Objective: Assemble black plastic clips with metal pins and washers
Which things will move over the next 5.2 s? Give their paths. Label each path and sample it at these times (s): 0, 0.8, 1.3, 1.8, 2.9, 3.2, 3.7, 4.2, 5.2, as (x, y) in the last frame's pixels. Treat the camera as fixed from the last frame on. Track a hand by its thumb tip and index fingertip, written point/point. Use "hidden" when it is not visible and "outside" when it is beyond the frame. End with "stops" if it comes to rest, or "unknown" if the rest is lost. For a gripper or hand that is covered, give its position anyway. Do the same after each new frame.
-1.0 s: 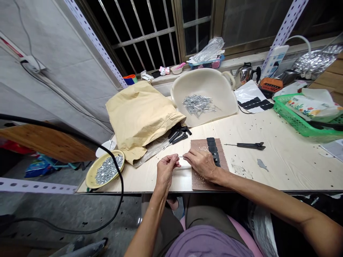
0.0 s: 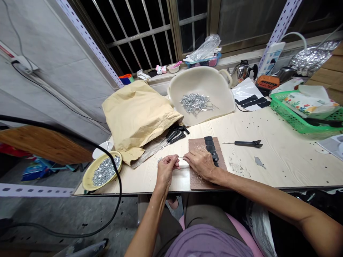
black plastic clip with metal pin: (203, 159) (205, 161) (232, 148) (230, 150) (231, 151) (231, 150) (251, 138) (246, 129) (246, 129)
black plastic clip with metal pin: hidden hidden hidden hidden hidden hidden (176, 138) (190, 149) (192, 161)
left hand: (179, 156)/(179, 158) (184, 156)/(184, 160) (190, 151)/(195, 155) (196, 156)/(197, 151) (196, 158)/(193, 148) (196, 158)/(194, 148) (169, 147)/(168, 144) (173, 150)/(174, 153) (156, 168)/(159, 168)
right hand: (185, 158)/(187, 159) (189, 159)/(190, 160) (215, 146)/(215, 148) (216, 152)/(216, 154) (218, 154)/(218, 157) (218, 152)/(217, 154) (229, 140)/(227, 136) (180, 154)/(174, 151) (178, 164)/(175, 163)

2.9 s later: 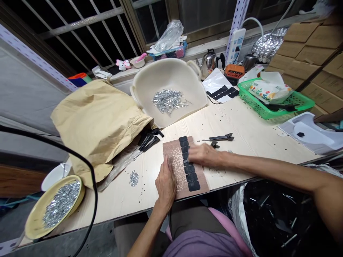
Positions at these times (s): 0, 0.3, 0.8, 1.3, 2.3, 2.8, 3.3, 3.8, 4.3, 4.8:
black plastic clip with metal pin: (207, 150) (207, 149) (225, 133) (219, 125) stops
black plastic clip with metal pin: hidden hidden (136, 150) (118, 181) (109, 206) (105, 203) (127, 201) (142, 196) (157, 189) (195, 158)
left hand: (170, 167)/(166, 156) (170, 167)/(167, 156) (141, 158)/(140, 155) (140, 166)/(143, 168) (127, 188)/(130, 186) (129, 185)/(133, 182) (137, 181)/(141, 177) (144, 176)/(148, 172) (150, 172)/(153, 169) (166, 166)/(165, 157)
right hand: (191, 159)/(194, 161) (191, 157)/(192, 158) (202, 141)/(200, 136) (146, 172)/(138, 169) (147, 182)/(145, 180) (142, 181)/(140, 180) (152, 179)/(149, 177) (155, 175)/(157, 174) (160, 171)/(161, 170) (183, 152)/(183, 151)

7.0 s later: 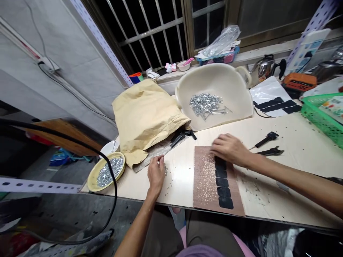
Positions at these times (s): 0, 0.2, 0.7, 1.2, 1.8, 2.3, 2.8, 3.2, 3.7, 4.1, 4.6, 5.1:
black plastic clip with metal pin: hidden (180, 136) (179, 139) (186, 162) (202, 160) (204, 163) (205, 168) (212, 169) (218, 170) (222, 173) (246, 155) (254, 163)
left hand: (162, 158)/(164, 156) (156, 163)/(158, 161) (160, 168)/(163, 166) (158, 166)/(159, 166) (174, 163)/(178, 164) (176, 161)/(177, 163) (180, 161)/(180, 161) (185, 162)/(186, 161) (191, 162)/(191, 163) (196, 163)/(196, 166) (206, 164)/(206, 158) (205, 162)/(205, 156)
right hand: (211, 151)/(213, 151) (175, 149)/(175, 150) (170, 147)/(165, 147) (174, 164)/(169, 161) (190, 160)/(185, 156) (190, 163)/(185, 158) (190, 165)/(185, 160) (194, 165)/(193, 164) (198, 165)/(199, 164) (203, 166)/(204, 168) (225, 153)/(225, 154) (228, 162)/(227, 166)

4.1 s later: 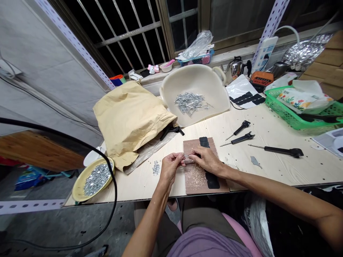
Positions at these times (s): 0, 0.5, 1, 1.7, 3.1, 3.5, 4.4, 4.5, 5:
black plastic clip with metal pin: (206, 158) (224, 142) (230, 148) (227, 143) (260, 139) stops
black plastic clip with metal pin: hidden hidden hidden hidden (186, 160) (192, 162) (186, 164) (187, 164) (197, 161)
left hand: (185, 154)/(185, 157) (194, 154)/(194, 150) (192, 153)/(193, 148) (192, 154)/(192, 148) (168, 173)/(172, 175) (149, 172)/(151, 168) (160, 164)/(160, 164) (161, 164)/(161, 163) (170, 163)/(171, 161)
right hand: (191, 156)/(192, 158) (209, 143)/(210, 144) (212, 150)/(212, 154) (208, 142)/(209, 145) (174, 173)/(166, 173) (180, 166)/(174, 165) (173, 165)/(165, 163) (174, 165)/(166, 163) (180, 164)/(177, 163)

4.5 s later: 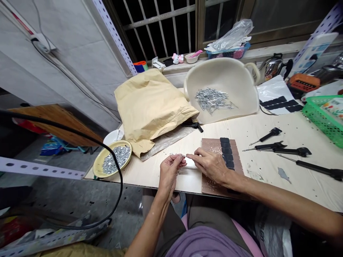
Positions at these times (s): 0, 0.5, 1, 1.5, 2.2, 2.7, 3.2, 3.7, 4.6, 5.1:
black plastic clip with metal pin: (210, 161) (221, 160) (227, 159) (231, 161) (236, 156) (239, 154) (243, 155) (239, 156) (241, 157) (238, 162)
left hand: (183, 157)/(181, 156) (192, 157)/(192, 155) (200, 157)/(199, 155) (204, 154)/(203, 153) (211, 151)/(207, 154) (213, 151)/(209, 154) (209, 150)/(205, 151) (210, 150)/(206, 150) (213, 151)/(211, 151) (215, 153)/(212, 155)
right hand: (195, 160)/(187, 156) (202, 161)/(198, 158) (208, 158)/(207, 158) (211, 156)/(209, 157) (214, 154)/(214, 154) (220, 153)/(218, 155) (220, 153)/(217, 154) (216, 152)/(213, 151) (218, 154)/(219, 155) (219, 155)/(217, 158)

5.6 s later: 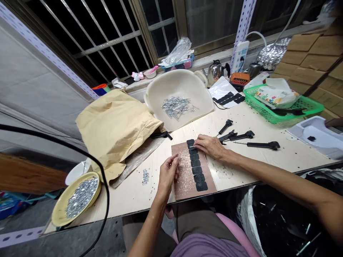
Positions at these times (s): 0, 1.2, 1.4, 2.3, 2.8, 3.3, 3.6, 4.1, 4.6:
black plastic clip with metal pin: (227, 137) (227, 137) (227, 137) (238, 127) (252, 104) (262, 132) hidden hidden hidden
black plastic clip with metal pin: (226, 126) (226, 126) (226, 126) (236, 125) (249, 101) (264, 130) hidden hidden hidden
black plastic clip with metal pin: (263, 145) (263, 145) (263, 145) (263, 145) (263, 145) (264, 136) hidden hidden hidden
black plastic clip with metal pin: (243, 136) (243, 136) (243, 136) (244, 128) (257, 106) (272, 133) hidden hidden hidden
black plastic clip with metal pin: (212, 145) (208, 145) (208, 147) (232, 131) (252, 107) (258, 134) hidden hidden hidden
left hand: (179, 159)/(179, 154) (179, 160)/(180, 153) (178, 160)/(180, 153) (180, 159)/(180, 153) (181, 159)/(180, 153) (184, 158)/(182, 151) (186, 159)/(184, 151) (189, 159)/(186, 153) (193, 163)/(192, 157)
right hand: (195, 145)/(196, 146) (194, 148)/(196, 151) (193, 156)/(196, 158) (219, 134)/(219, 136) (237, 110)/(233, 112) (244, 135)/(243, 138) (279, 135)/(275, 137) (337, 250)/(336, 217) outside

